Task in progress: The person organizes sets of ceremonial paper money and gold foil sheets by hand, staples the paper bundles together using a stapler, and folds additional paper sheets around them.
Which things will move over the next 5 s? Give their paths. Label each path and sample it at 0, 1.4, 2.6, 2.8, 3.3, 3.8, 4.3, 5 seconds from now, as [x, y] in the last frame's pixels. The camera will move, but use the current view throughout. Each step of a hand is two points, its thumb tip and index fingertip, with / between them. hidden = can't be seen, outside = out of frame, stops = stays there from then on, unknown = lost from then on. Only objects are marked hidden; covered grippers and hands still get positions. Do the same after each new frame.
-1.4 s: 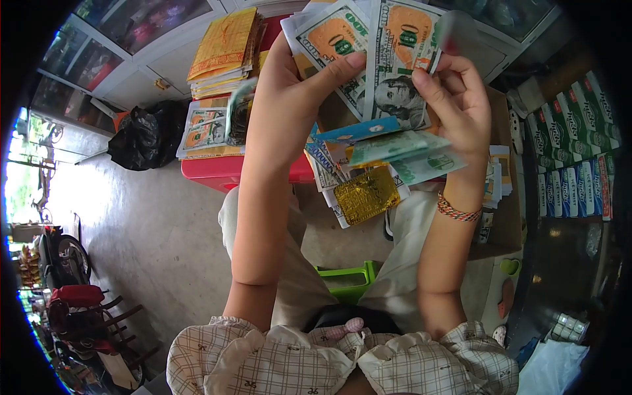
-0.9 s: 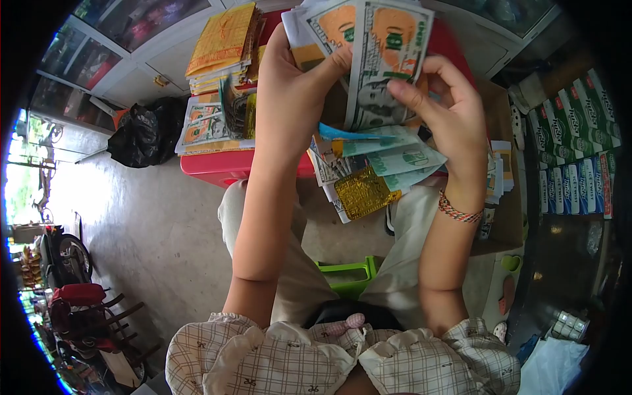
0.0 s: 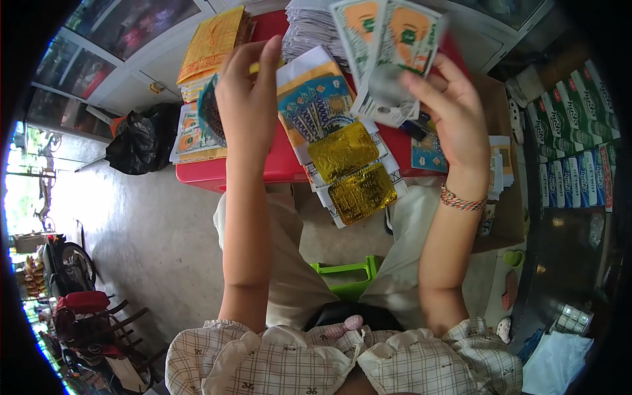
imitation hundred-dollar bills: [387, 59] [367, 102] [416, 104] [423, 103] [436, 53] [314, 66] [317, 83] [312, 90]
ceremonial paper bundle with blue notes and gold foil: [338, 136] [338, 136] [337, 144] [337, 145] [317, 160] [284, 127] [300, 145] [298, 140]
left hand: [281, 46]/[271, 48] [363, 93]/[360, 70] [310, 96]/[291, 90] [315, 104]/[301, 89] [331, 132]/[334, 111] [339, 155]/[343, 141] [354, 173]/[357, 159] [354, 172]/[356, 158]
right hand: [413, 75]/[408, 56] [420, 74]/[419, 51] [457, 73]/[450, 61] [464, 72]/[457, 61] [482, 37]/[488, 31] [315, 19]/[312, 10] [306, 44]/[304, 38] [300, 53]/[294, 49]

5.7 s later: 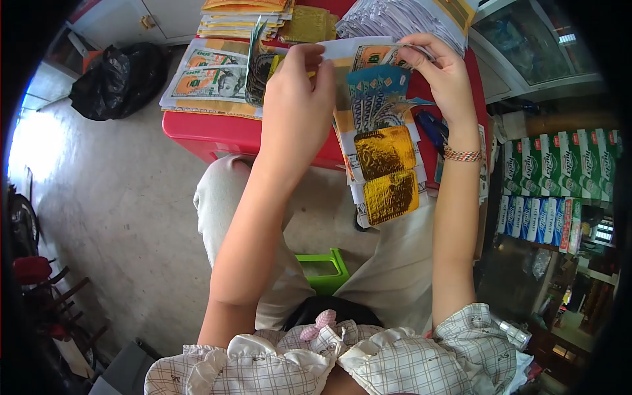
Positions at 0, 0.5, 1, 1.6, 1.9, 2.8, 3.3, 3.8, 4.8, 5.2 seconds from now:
imitation hundred-dollar bills: [377, 59] [383, 61] [385, 56] [419, 59] [431, 64] [407, 64] [412, 71] [415, 73] stops
ceremonial paper bundle with blue notes and gold foil: [380, 133] [382, 132] [387, 134] [413, 128] [419, 132] stops
left hand: [337, 64]/[328, 55] [336, 62]/[317, 46] [353, 50]/[350, 43] [360, 44]/[360, 22] [365, 46]/[362, 19] [408, 73]/[389, 39] [407, 67]/[386, 36] [409, 71]/[388, 37] [410, 72]/[390, 38] [409, 75]/[392, 42]
right hand: [405, 51]/[398, 43] [405, 57]/[396, 51] [407, 54]/[399, 46] [442, 41]/[433, 38] [454, 47]/[447, 42] [434, 42]/[433, 37] [433, 41]/[444, 29] [435, 41]/[442, 34] [436, 43]/[446, 38] [439, 40]/[448, 37]

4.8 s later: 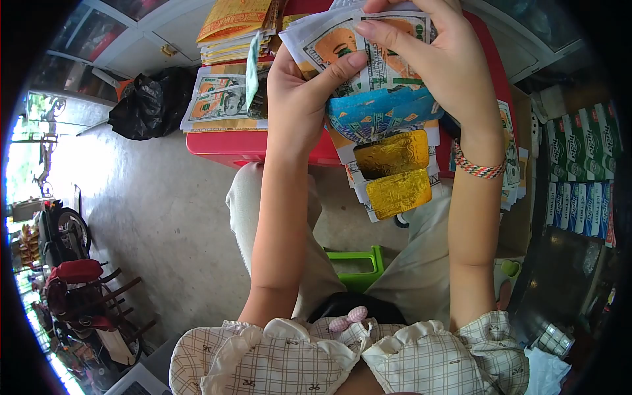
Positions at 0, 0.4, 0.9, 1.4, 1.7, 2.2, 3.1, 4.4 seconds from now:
imitation hundred-dollar bills: [367, 59] [371, 58] [366, 54] [357, 49] [373, 51] [364, 47] [360, 48] [353, 53]
ceremonial paper bundle with blue notes and gold foil: [381, 122] [383, 123] [379, 122] [376, 120] [387, 123] [379, 122] [377, 119] [365, 119]
left hand: [361, 59]/[339, 31] [364, 62]/[344, 34] [357, 58]/[338, 34] [351, 53]/[331, 35] [361, 57]/[344, 38] [349, 51]/[337, 34] [340, 45]/[337, 33] [330, 44]/[338, 39]
right hand: [371, 19]/[382, 9] [372, 15]/[383, 8] [386, 22]/outside [462, 13]/outside [407, 28]/[425, 21] [384, 40]/[382, 24] [378, 40]/[382, 33] [378, 35]/[378, 33]

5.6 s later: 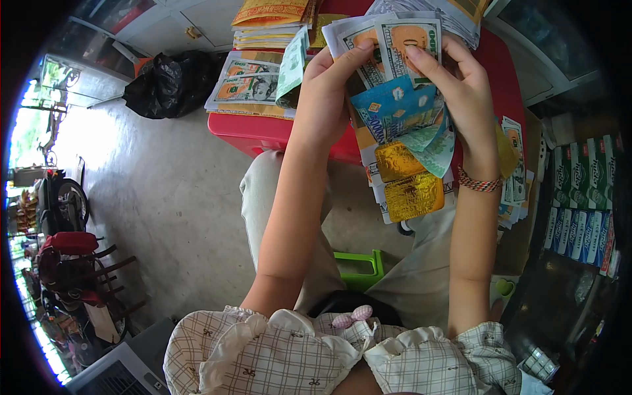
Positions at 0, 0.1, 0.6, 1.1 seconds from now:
right hand: [416, 52]/[411, 53] [416, 52]/[411, 52] [414, 56]/[408, 40] [419, 46]/[413, 34]

